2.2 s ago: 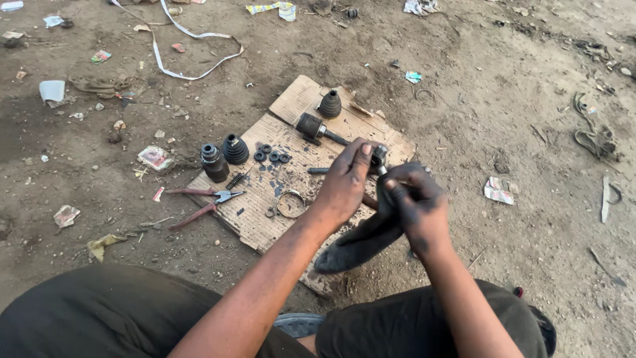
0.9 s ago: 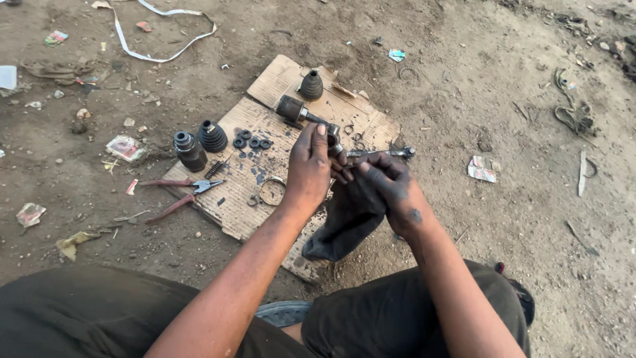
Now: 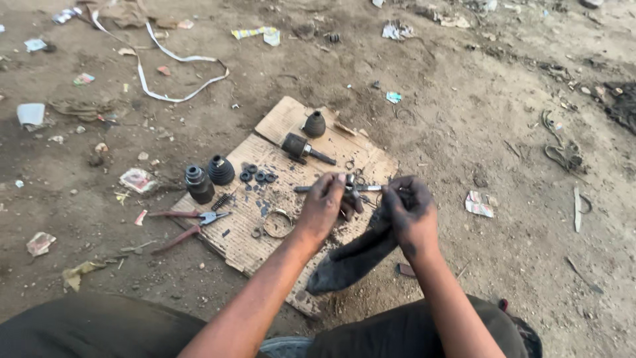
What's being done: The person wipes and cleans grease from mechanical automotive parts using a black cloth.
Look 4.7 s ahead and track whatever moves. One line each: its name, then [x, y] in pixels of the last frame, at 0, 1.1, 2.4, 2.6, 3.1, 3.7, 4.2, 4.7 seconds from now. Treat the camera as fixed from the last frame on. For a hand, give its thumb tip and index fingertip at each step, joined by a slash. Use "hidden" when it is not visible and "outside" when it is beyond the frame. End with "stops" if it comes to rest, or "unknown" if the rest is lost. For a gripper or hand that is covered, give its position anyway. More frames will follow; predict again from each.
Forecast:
black cloth: [356, 256] [340, 259] [336, 253] [335, 254] [335, 253] [335, 253] [325, 255] [330, 207]
small metal tripod joint spider: [351, 190] [349, 192] [341, 201] [345, 193] [357, 190] [352, 198] [344, 202] [336, 205]
left hand: [341, 176]/[351, 189] [345, 187]/[353, 200] [340, 200]/[347, 199] [342, 199]/[343, 187] [354, 197]/[350, 180] [345, 189]/[341, 187] [350, 178]/[348, 176] [307, 124]/[317, 125]
right hand: [386, 192]/[389, 191] [356, 209]/[354, 193] [352, 207]/[353, 197] [356, 201]/[358, 193] [365, 196]/[365, 189] [360, 200]/[361, 191] [350, 203]/[349, 183] [333, 213]/[332, 194]

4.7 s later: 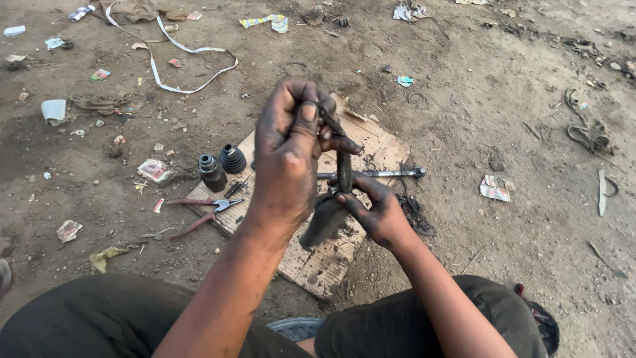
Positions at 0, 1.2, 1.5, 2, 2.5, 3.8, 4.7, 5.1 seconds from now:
black cloth: [336, 194] [376, 212] [374, 237] [412, 218] [401, 233] [488, 137] [385, 182] [349, 174]
small metal tripod joint spider: [342, 193] hidden hidden hidden hidden [397, 216] [362, 180] [341, 178]
left hand: [310, 108]/[320, 109] [384, 196]/[369, 189] [392, 204]/[385, 211] [406, 228]/[400, 244] [402, 229]/[402, 243] [403, 193]/[405, 211] [363, 198]/[353, 169] [341, 191]/[330, 176]
right hand: [339, 201]/[338, 182] [387, 186]/[386, 178] [412, 166]/[404, 161] [453, 161]/[447, 158] [441, 153]/[438, 155] [576, 32]/[574, 30] [393, 171]/[389, 156] [357, 186]/[354, 174]

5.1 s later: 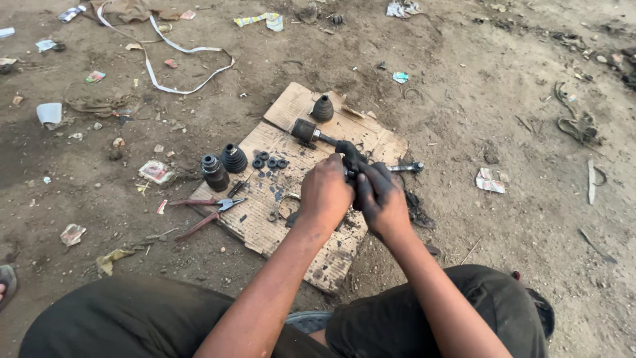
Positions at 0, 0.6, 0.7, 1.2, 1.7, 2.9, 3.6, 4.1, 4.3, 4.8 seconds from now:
black cloth: [356, 167] [367, 204] [373, 205] [375, 191] [361, 194] [340, 195] [354, 200] [346, 195] [351, 200] [362, 201]
left hand: [347, 183]/[337, 169] [369, 184]/[356, 157] [371, 178]/[361, 147] [392, 203]/[364, 163] [360, 199]/[345, 175] [345, 203]/[346, 182] [345, 203]/[346, 186] [346, 200]/[346, 176] [349, 209]/[345, 188] [355, 212]/[348, 201]
right hand: [363, 179]/[360, 167] [371, 178]/[371, 164] [372, 173]/[365, 165] [390, 162]/[379, 173] [371, 178]/[364, 179] [347, 205]/[353, 183] [353, 196]/[356, 186] [359, 193]/[352, 182] [367, 205]/[347, 191] [357, 204]/[359, 192]

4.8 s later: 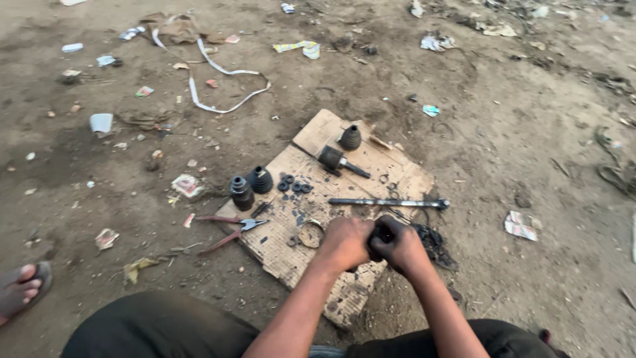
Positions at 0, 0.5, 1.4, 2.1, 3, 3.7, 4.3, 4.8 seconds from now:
black cloth: [380, 239] [383, 227] [385, 244] [389, 236] [392, 233] [396, 238] [400, 235] [407, 233]
small metal tripod joint spider: hidden hidden [390, 213] [390, 209] [395, 207] [395, 214] [390, 215] [376, 221]
left hand: [371, 250]/[365, 237] [372, 234]/[380, 212] [387, 223]/[382, 209] [393, 223]/[382, 205] [388, 213]/[384, 209] [385, 219]/[385, 213] [383, 217]/[386, 209] [393, 229]/[394, 220]
right hand: [374, 241]/[377, 229] [395, 217]/[390, 217] [406, 216]/[400, 210] [405, 216]/[396, 207] [406, 213]/[412, 209] [410, 219]/[419, 203] [414, 215]/[418, 205] [453, 208]/[456, 197]

